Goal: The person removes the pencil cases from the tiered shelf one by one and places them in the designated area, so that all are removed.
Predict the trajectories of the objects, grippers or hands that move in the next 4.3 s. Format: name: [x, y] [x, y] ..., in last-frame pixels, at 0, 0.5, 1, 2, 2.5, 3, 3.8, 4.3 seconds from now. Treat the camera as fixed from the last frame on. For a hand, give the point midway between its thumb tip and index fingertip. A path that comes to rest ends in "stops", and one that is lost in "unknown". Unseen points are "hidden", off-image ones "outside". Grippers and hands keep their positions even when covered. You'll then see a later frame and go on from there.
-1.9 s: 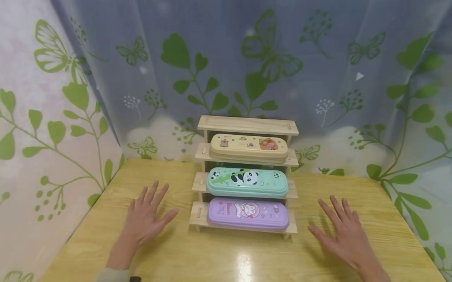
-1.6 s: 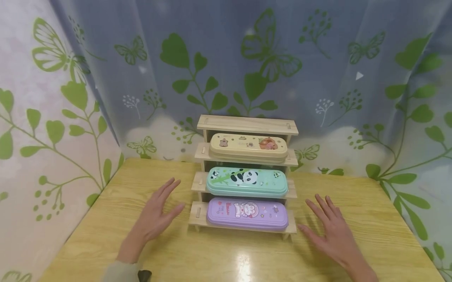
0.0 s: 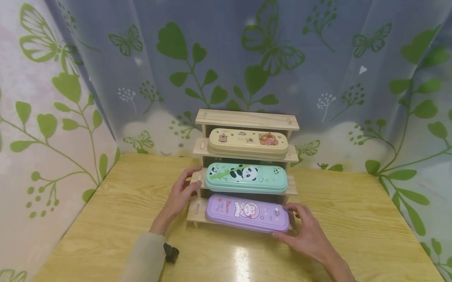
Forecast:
purple bunny pencil case: [248, 213] [249, 215] [258, 218] [279, 215] [294, 206] [313, 195] [351, 181] [343, 191]
right hand: [275, 216] [273, 219] [282, 221] [305, 220] [321, 217] [338, 211] [366, 204] [353, 207]

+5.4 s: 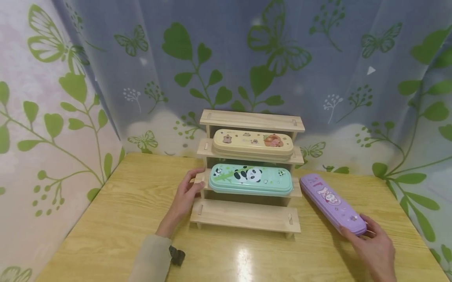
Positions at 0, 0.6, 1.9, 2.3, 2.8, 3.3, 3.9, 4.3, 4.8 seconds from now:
right hand: [345, 216] [337, 221] [333, 215] [327, 204] [307, 196] [293, 184] [281, 181] stops

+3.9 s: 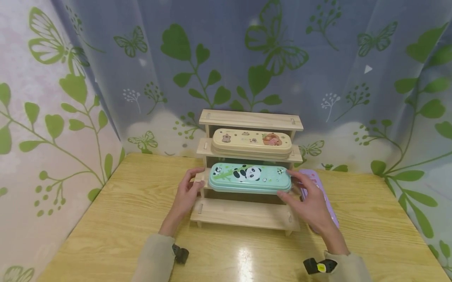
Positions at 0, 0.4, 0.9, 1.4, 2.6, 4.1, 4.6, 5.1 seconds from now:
mint green panda pencil case: [250, 177] [250, 177] [251, 179] [251, 181] [264, 185] [323, 186] [347, 187] [359, 186]
right hand: [280, 180] [278, 179] [277, 181] [278, 181] [292, 193] [348, 204] [369, 208] [376, 207]

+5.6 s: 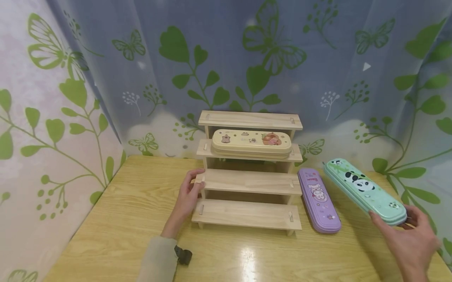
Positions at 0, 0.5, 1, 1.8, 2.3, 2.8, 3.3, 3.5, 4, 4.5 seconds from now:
mint green panda pencil case: [364, 190] [360, 195] [356, 199] [351, 199] [346, 198] stops
right hand: [380, 207] [373, 206] [368, 211] [355, 214] [361, 207] [341, 188] [314, 170] [306, 164] [293, 151] [282, 145]

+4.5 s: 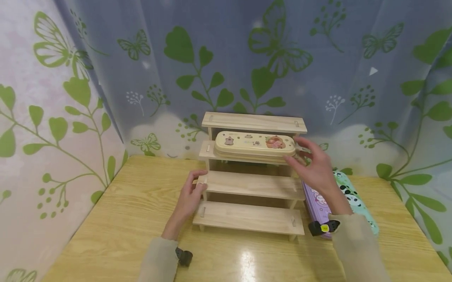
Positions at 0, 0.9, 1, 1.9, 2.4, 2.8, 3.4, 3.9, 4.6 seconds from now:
cream cartoon pencil case: [255, 144] [255, 146] [256, 147] [270, 151] [289, 155] [301, 158] [333, 167] [356, 169] [377, 184]
right hand: [286, 148] [279, 149] [278, 151] [290, 162] [309, 169] [322, 175] [351, 186] [367, 189] [385, 201]

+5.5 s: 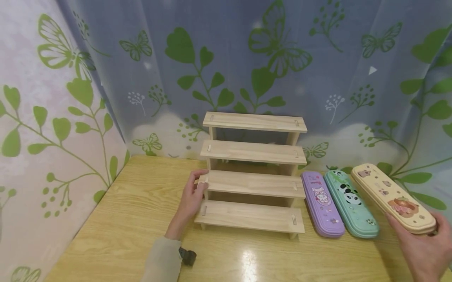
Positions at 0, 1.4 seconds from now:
right hand: [401, 209] [395, 218]

